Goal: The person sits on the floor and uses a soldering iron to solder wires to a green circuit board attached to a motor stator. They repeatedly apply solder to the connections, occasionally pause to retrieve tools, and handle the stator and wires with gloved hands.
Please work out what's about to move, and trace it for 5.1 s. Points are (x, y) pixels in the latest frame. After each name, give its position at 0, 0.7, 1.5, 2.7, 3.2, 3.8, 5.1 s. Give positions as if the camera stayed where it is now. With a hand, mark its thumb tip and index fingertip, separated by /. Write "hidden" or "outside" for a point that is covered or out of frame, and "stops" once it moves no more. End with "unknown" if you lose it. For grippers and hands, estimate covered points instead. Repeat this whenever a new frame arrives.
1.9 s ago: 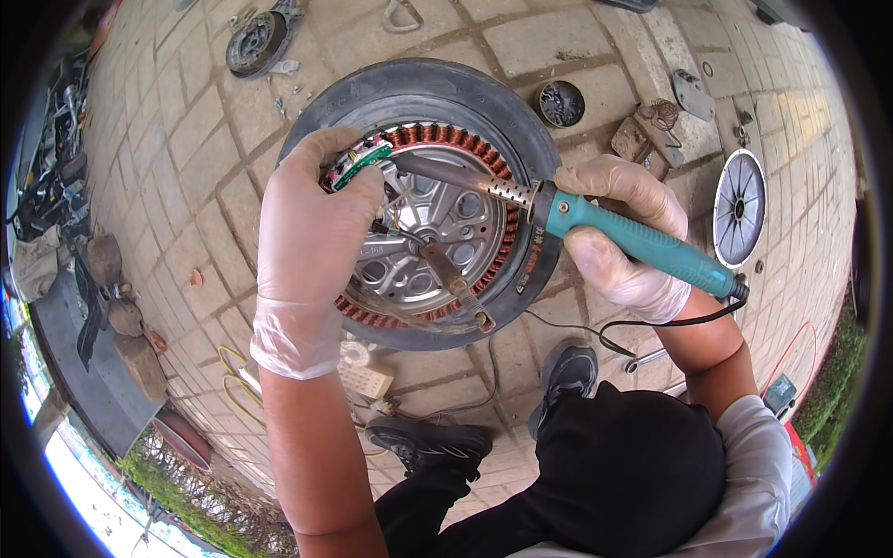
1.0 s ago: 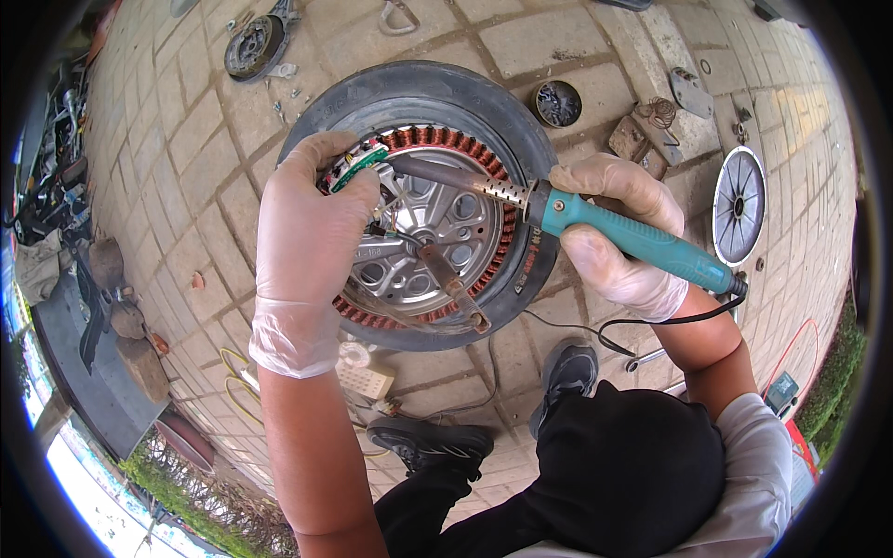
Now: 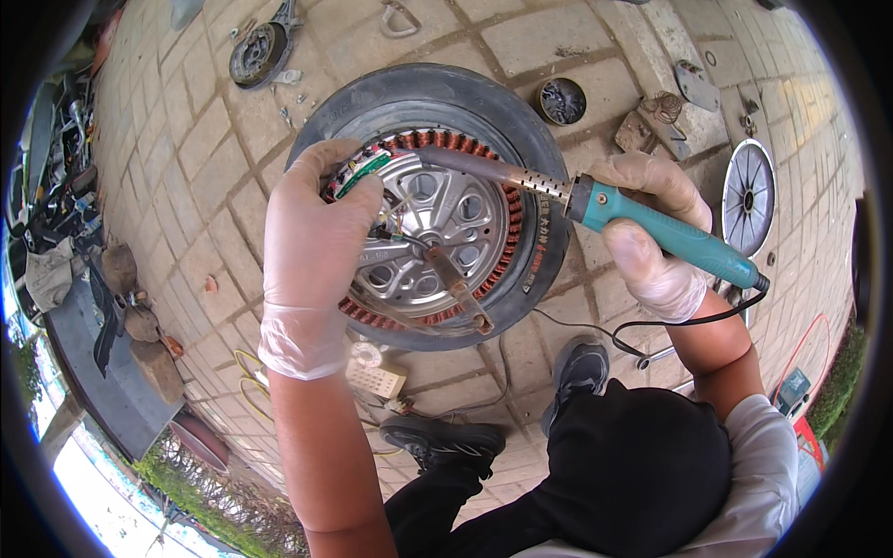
teal-handled soldering iron: (596, 205) (701, 138) (727, 235) (774, 392) (745, 447) (714, 468) (786, 325)
round ribbed metal motor cover: (748, 198) (748, 198) (748, 198) (746, 200) (761, 155) (778, 186) (731, 213)
left hand: (370, 180)/(353, 151) (273, 394)/(280, 389) (341, 366)/(344, 363) (705, 185)/(684, 175) (721, 100)/(715, 98) (729, 173)/(727, 169) unknown
right hand: (610, 237)/(601, 167) (727, 161)/(685, 125) (736, 250)/(736, 211) (756, 393)/(771, 383) (730, 446)/(746, 440) (696, 468)/(712, 462) (769, 348)/(782, 322)

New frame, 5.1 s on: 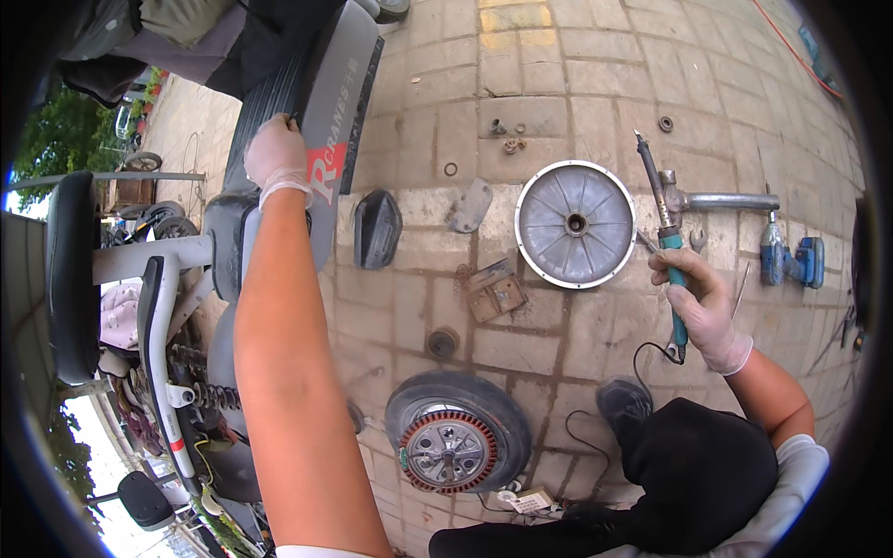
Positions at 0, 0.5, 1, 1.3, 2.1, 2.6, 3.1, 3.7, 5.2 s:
teal-handled soldering iron: (671, 244) (535, 350) (467, 340) (460, 335) (465, 324) (464, 324) (443, 397) (434, 416) (435, 416)
thin black looped cable tie: hidden (344, 470) (447, 551) (415, 545) (392, 487) (384, 494) stops
left hand: (289, 117)/(281, 115) (329, 408)/(323, 384) (439, 531)/(434, 524) (430, 524)/(429, 514) (406, 468)/(400, 464) stops
right hand: (674, 290)/(661, 256) (555, 381)/(542, 373) (460, 347)/(465, 333) (451, 340)/(460, 329) (467, 336)/(460, 322) (459, 334)/(464, 320) (437, 400)/(435, 387) (429, 416)/(427, 405) (432, 420)/(426, 406)

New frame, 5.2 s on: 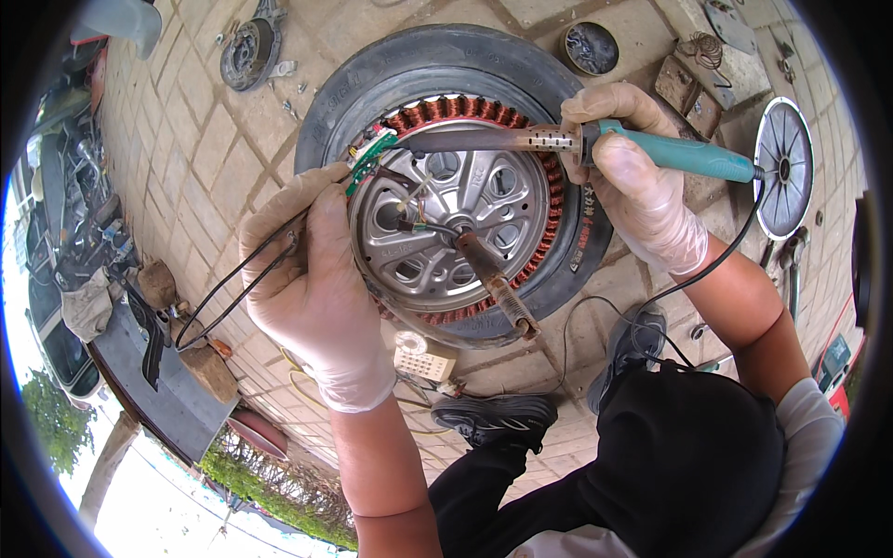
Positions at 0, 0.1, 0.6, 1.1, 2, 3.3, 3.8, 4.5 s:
teal-handled soldering iron: (593, 141) (594, 141) (595, 139) (596, 138) (616, 135) (677, 130) (595, 153) (589, 155)
left hand: (329, 195)/(313, 179) (329, 195)/(313, 179) (327, 194)/(313, 177) (329, 192)/(313, 176) (329, 196)/(314, 180) (321, 212)/(305, 195) stops
right hand: (604, 144)/(567, 100) (604, 142)/(567, 99) (605, 138)/(567, 99) (616, 137)/(568, 101) (658, 123)/(601, 92) (696, 111)/(659, 86) (607, 152)/(563, 119) (591, 157)/(561, 121)

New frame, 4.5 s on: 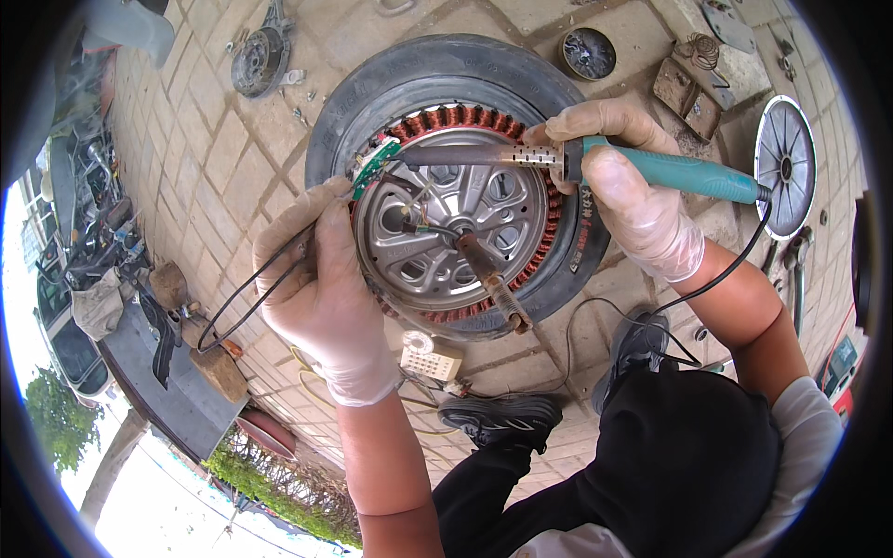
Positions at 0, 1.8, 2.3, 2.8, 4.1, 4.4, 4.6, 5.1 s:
teal-handled soldering iron: (579, 159) (581, 173) (596, 171) hidden (591, 173) (591, 174) (587, 174) (579, 175)
right hand: (581, 161)/(553, 128) (571, 185)/(553, 139) (592, 179)/(574, 135) unknown

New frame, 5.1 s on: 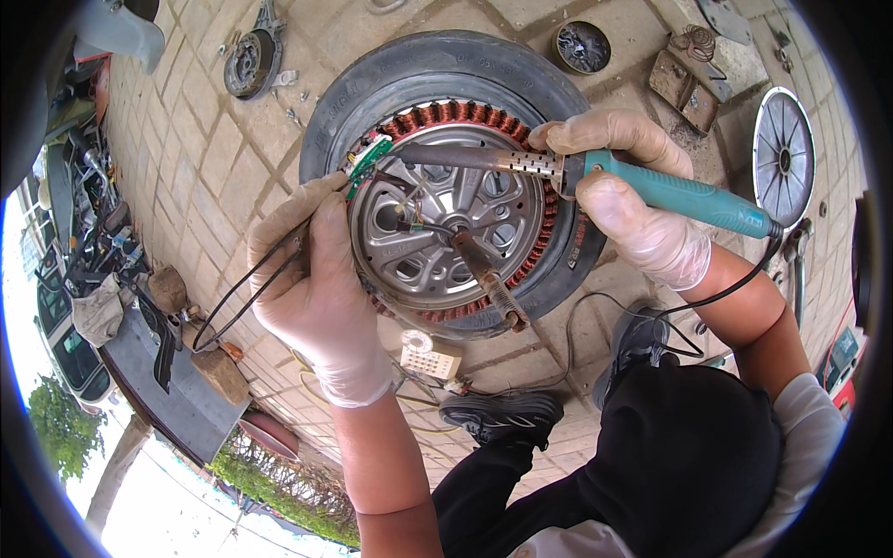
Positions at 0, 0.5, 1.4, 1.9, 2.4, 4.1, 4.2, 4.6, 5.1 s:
teal-handled soldering iron: (582, 173) (577, 171) (643, 135) (680, 102) (658, 90) hidden hidden (713, 159) (629, 220)
thin black looped cable tie: (247, 289) (246, 285) (246, 286) (248, 284) (249, 278) (374, 152) (355, 170) (270, 281) (265, 308)
left hand: (330, 202)/(315, 191) (329, 201)/(315, 189) (327, 204)/(312, 190) (317, 209)/(309, 199) (316, 208)/(308, 198) (385, 170)/(372, 167) (394, 174)/(378, 168) (356, 203)/(340, 190) (348, 224)/(331, 211)
right hand: (572, 190)/(557, 140) (568, 190)/(557, 140) (671, 142)/(624, 93) (674, 105)/(677, 85) (647, 95)/(654, 74) unknown

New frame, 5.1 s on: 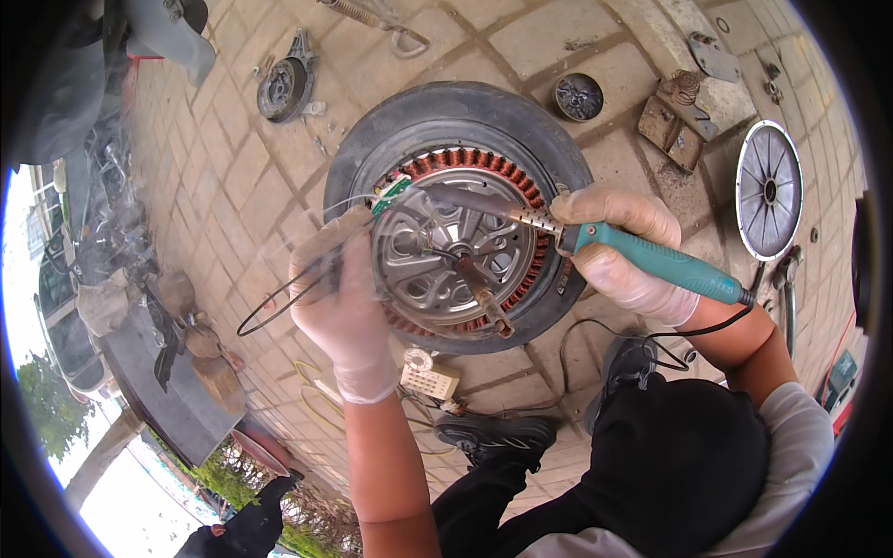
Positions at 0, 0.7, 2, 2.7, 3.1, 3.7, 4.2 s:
teal-handled soldering iron: (578, 237) (555, 244) (541, 243) (555, 238) stops
right hand: (582, 274)/(561, 215) (544, 268)/(536, 223) (532, 274)/(527, 225) (551, 267)/(539, 217) (544, 265)/(536, 215) (533, 263)/(527, 218) (533, 266)/(531, 218)

